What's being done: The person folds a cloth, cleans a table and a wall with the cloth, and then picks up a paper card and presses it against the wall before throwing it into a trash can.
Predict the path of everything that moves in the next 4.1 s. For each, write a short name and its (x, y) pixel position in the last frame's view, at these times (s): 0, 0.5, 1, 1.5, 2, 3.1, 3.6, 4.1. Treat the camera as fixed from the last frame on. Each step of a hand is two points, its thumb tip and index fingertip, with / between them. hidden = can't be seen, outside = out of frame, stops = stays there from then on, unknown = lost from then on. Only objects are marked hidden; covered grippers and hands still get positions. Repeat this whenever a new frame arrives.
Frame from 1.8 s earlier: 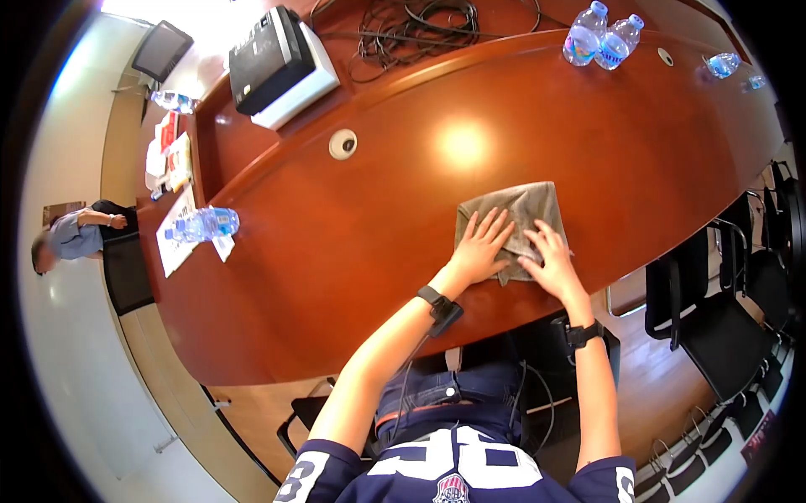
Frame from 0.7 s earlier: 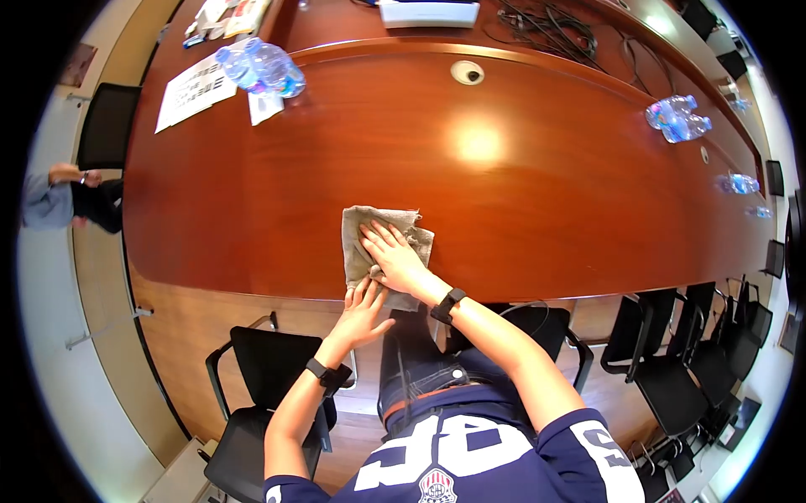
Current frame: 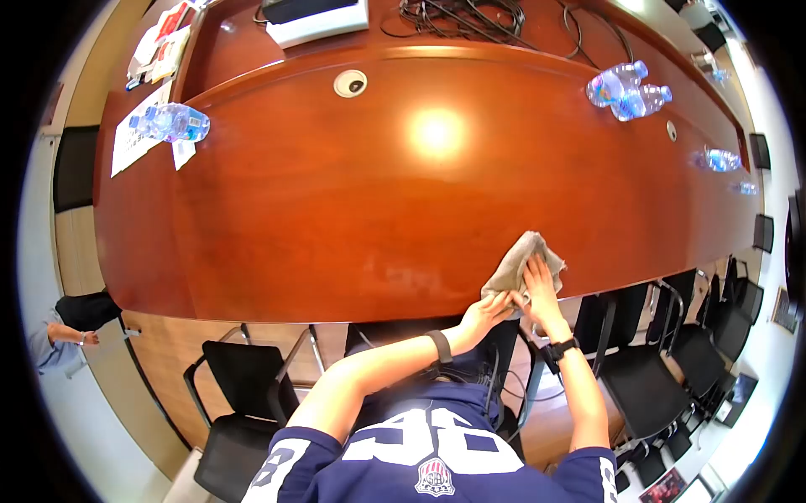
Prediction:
gray cloth: (523, 269) (361, 272) (236, 289) (192, 279) (179, 260) (481, 247) (253, 243) (221, 278)
left hand: (490, 318)/(512, 305) (349, 334)/(358, 311) (253, 341)/(245, 329) (207, 300)/(194, 297) (194, 280)/(178, 273) (456, 297)/(459, 263) (274, 285)/(255, 264) (246, 317)/(228, 298)
right hand: (511, 294)/(523, 263) (374, 316)/(348, 266) (254, 322)/(221, 289) (208, 293)/(182, 270) (188, 273)/(167, 253) (474, 267)/(485, 230) (270, 260)/(241, 224) (237, 295)/(209, 270)

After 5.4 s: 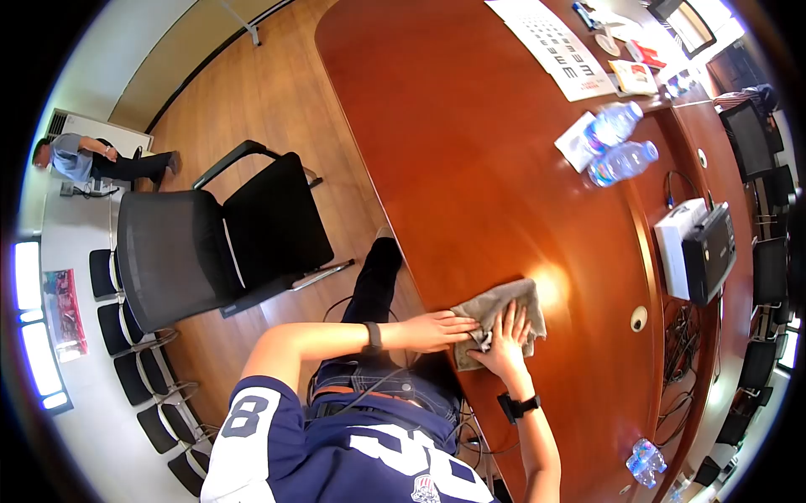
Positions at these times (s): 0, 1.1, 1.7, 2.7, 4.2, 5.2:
gray cloth: (497, 321) (397, 143) (412, 152) (333, 22) (404, 99) outside
left hand: (448, 346)/(470, 335) (358, 185)/(371, 159) (377, 183)/(388, 156) (306, 44)/(314, 31) (375, 98)/(380, 97) (325, 7)/(332, 3)
right hand: (471, 355)/(501, 309) (380, 166)/(389, 138) (397, 142)/(425, 124) (320, 21)/(332, 8) (411, 90)/(436, 86) outside

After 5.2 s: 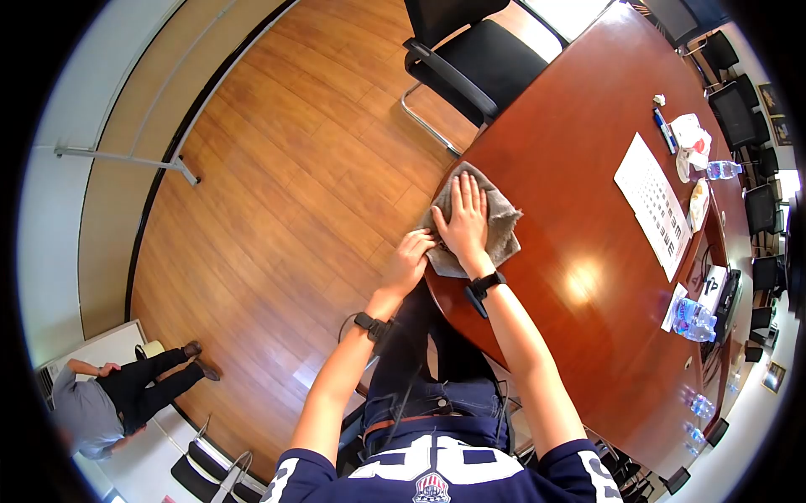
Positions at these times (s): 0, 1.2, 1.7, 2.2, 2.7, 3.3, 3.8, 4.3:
gray cloth: (471, 221) (563, 297) (525, 176) (488, 172) (420, 267) (464, 239) (498, 183) (508, 195)
left hand: (424, 254)/(434, 244) (527, 298)/(535, 297) (475, 175)/(486, 172) (431, 178)/(436, 173) (361, 262)/(371, 260) (477, 205)/(488, 213) (484, 169)/(517, 170) (501, 182)/(530, 186)
right hand: (436, 207)/(458, 178) (562, 272)/(576, 264) (504, 147)/(536, 134) (457, 144)/(468, 143) (385, 234)/(394, 247) (469, 239)/(492, 252) (518, 186)/(530, 194) (502, 190)/(531, 193)

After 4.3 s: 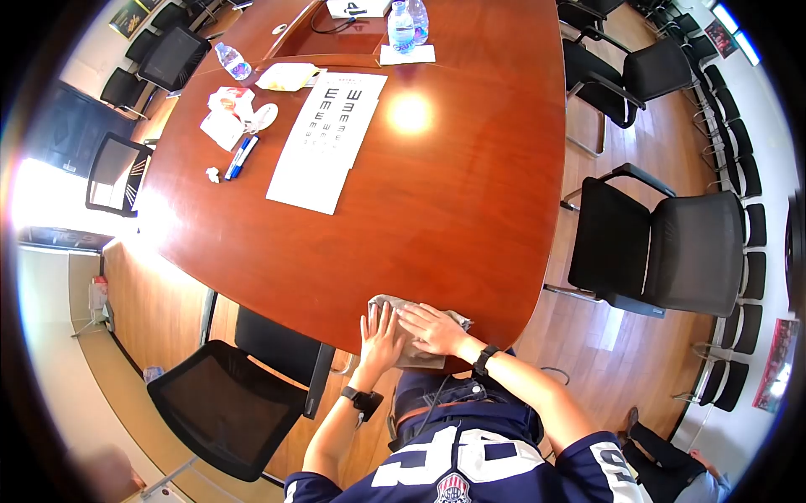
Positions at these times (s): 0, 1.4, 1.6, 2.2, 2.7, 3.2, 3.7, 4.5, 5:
gray cloth: (413, 332) (529, 239) (531, 248) (552, 324) (423, 334) (342, 335) (319, 290) (554, 277) (361, 273)
left hand: (403, 337)/(392, 309) (542, 245)/(552, 226) (554, 259)/(560, 245) (553, 309)/(554, 298) (413, 350)/(411, 338) (344, 356)/(328, 339) (315, 302)/(305, 276) (554, 281)/(553, 266) (348, 277)/(348, 266)
right hand: (414, 344)/(402, 319) (535, 255)/(552, 237) (543, 270)/(560, 253) (553, 320)/(559, 302) (428, 349)/(413, 331) (345, 349)/(327, 340) (322, 302)/(313, 283) (558, 283)/(564, 267) (368, 280)/(354, 253)

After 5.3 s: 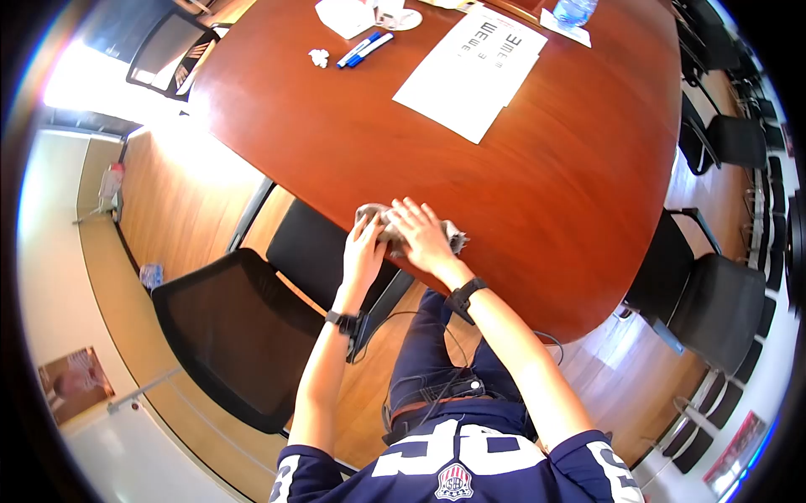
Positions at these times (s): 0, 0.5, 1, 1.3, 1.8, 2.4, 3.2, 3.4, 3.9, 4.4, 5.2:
gray cloth: (405, 230) (479, 292) (577, 319) (624, 300) (655, 339) (672, 324) (675, 383) (686, 395) (713, 377) (738, 348) (768, 300)
left hand: (383, 243)/(383, 229) (453, 296)/(461, 285) (562, 330)/(577, 311) (612, 307)/(629, 289) (660, 364)/(668, 358) (681, 342)/(682, 337) (688, 401)/(688, 398) (693, 412)/(694, 407) (717, 392)/(718, 389) (742, 361)/(743, 358) (770, 311)/(771, 309)
right hand: (404, 242)/(392, 212) (475, 310)/(479, 279) (572, 337)/(593, 319) (615, 313)/(635, 301) (641, 345)/(645, 337) (658, 324)/(659, 322) (657, 383)/(655, 382) (672, 397)/(670, 396) (704, 378)/(701, 379) (730, 349)/(727, 349) (763, 302)/(762, 302)

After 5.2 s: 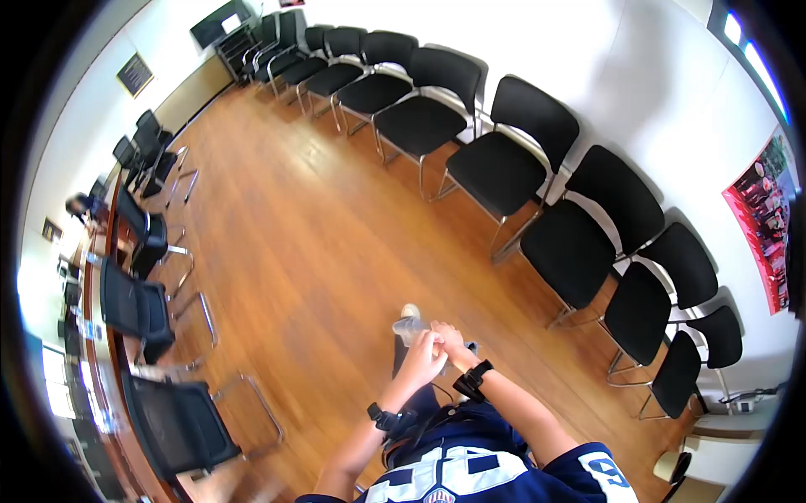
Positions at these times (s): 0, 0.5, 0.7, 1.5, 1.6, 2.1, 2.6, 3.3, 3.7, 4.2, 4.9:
gray cloth: (418, 332) (420, 173) (413, 136) (404, 46) (412, 32) outside outside outside outside outside outside
left hand: (441, 353)/(438, 341) (425, 183)/(429, 169) (421, 145)/(425, 132) (405, 50)/(410, 45) (412, 39)/(417, 34) outside outside outside outside outside outside
right hand: (425, 342)/(432, 333) (428, 193)/(435, 189) (422, 155)/(428, 148) (412, 58)/(416, 53) (417, 44)/(423, 37) outside outside outside outside outside outside

